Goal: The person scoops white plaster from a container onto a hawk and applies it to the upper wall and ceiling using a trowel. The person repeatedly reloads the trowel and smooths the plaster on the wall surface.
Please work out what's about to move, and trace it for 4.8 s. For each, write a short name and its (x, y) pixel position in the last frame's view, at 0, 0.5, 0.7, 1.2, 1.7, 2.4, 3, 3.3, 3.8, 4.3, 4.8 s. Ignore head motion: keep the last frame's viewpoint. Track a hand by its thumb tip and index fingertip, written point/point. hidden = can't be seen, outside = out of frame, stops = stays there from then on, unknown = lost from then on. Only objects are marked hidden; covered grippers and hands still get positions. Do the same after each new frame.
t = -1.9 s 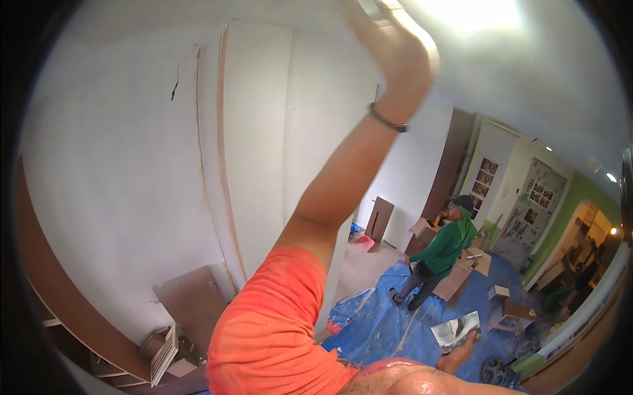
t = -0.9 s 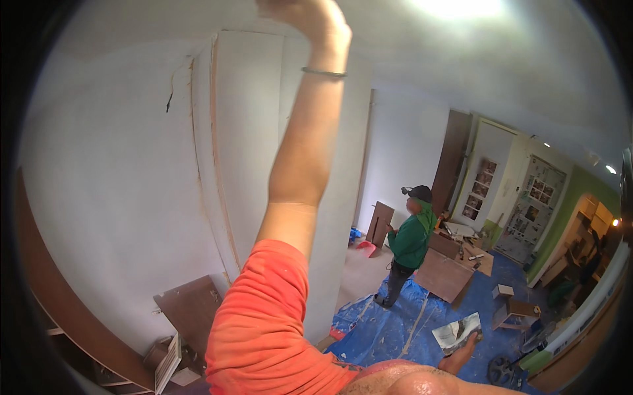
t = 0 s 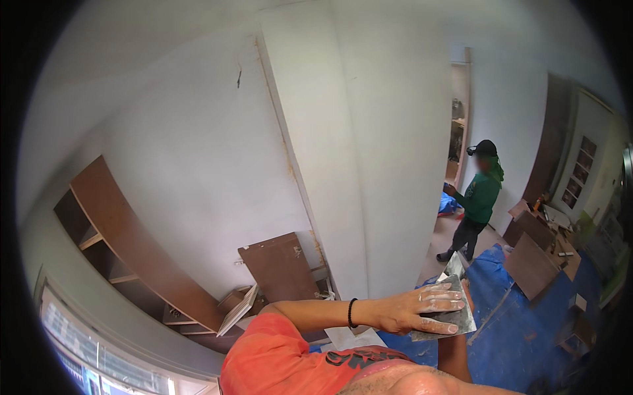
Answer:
flat metal plastering trowel: (442, 308) (281, 41) (271, 11) outside (330, 104) (390, 291) (424, 301) (405, 270) (394, 288) (382, 298) (190, 141)
metal hawk plate with plaster: (459, 281) (475, 296) (475, 306) (475, 306) (474, 307) (473, 296) (474, 288) (435, 303) (441, 290) (408, 283) (411, 274)
left hand: (422, 327)/(450, 327) (271, 44)/(275, 40) (262, 11)/(262, 17) outside outside (384, 284)/(390, 279) (420, 290)/(420, 282) (398, 275)/(402, 263) (383, 296)/(401, 284) (372, 298)/(368, 291) (201, 142)/(188, 116)
right hand: (468, 282)/(452, 274) (493, 290)/(486, 280) (491, 303)/(487, 293) (492, 303)/(486, 292) (491, 302)/(484, 291) (492, 298)/(486, 286) (487, 288)/(476, 279) (456, 294)/(438, 292) (461, 286)/(450, 277) (424, 275)/(419, 271) (429, 266)/(423, 262)

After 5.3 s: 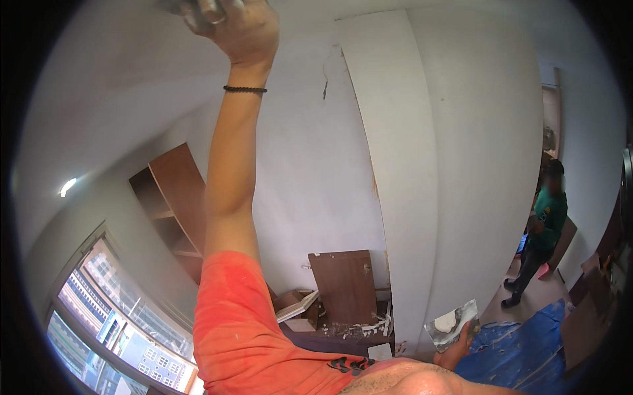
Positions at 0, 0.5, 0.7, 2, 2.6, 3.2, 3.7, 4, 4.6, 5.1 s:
flat metal plastering trowel: (188, 6) (285, 44) (356, 218) (359, 39) hidden hidden (419, 5) (353, 31) (341, 28) (347, 14)
metal hawk plate with plaster: (451, 325) (446, 325) (457, 318) outside outside outside stops
left hand: outside (291, 69)/(305, 37) (357, 228)/(357, 210) (359, 38)/(355, 31) (359, 2)/(354, 12) outside outside (353, 28)/(351, 31) (336, 19)/(327, 25) (343, 1)/(331, 7)
right hand: (469, 324)/(469, 318) (464, 323)/(464, 318) (477, 320)/(474, 307) outside/(523, 391) outside outside outside outside outside unknown

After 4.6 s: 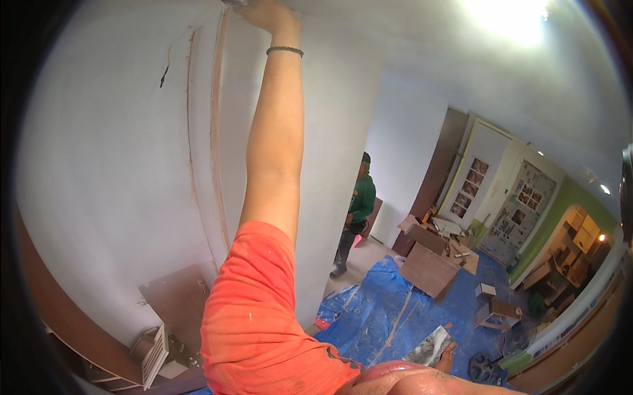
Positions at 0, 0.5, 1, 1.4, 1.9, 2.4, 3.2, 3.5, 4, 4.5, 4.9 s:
flat metal plastering trowel: (235, 3) outside (268, 7) (270, 19) outside (276, 12) outside (272, 2) (299, 16) (337, 13) (379, 14)
left hand: outside outside (476, 8)/outside (280, 15)/(265, 14) (263, 2)/outside (289, 9)/(269, 6) outside outside (300, 6)/(277, 7) outside outside

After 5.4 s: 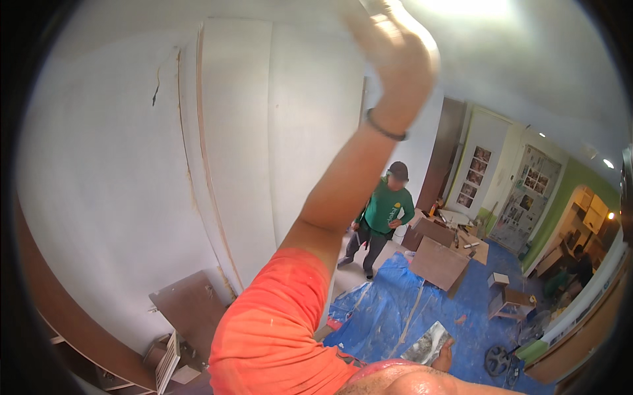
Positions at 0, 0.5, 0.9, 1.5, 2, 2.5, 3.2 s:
flat metal plastering trowel: (376, 10) (277, 44) (400, 307) (317, 291) (346, 302) (263, 69) hidden
metal hawk plate with plaster: hidden (420, 340) (416, 305) (402, 289) (375, 296) (399, 306) (407, 320)
left hand: outside (280, 53)/(281, 46) (389, 318)/(413, 312) (310, 288)/(310, 283) (340, 300)/(340, 295) (267, 71)/(267, 71) (247, 18)/(236, 17)

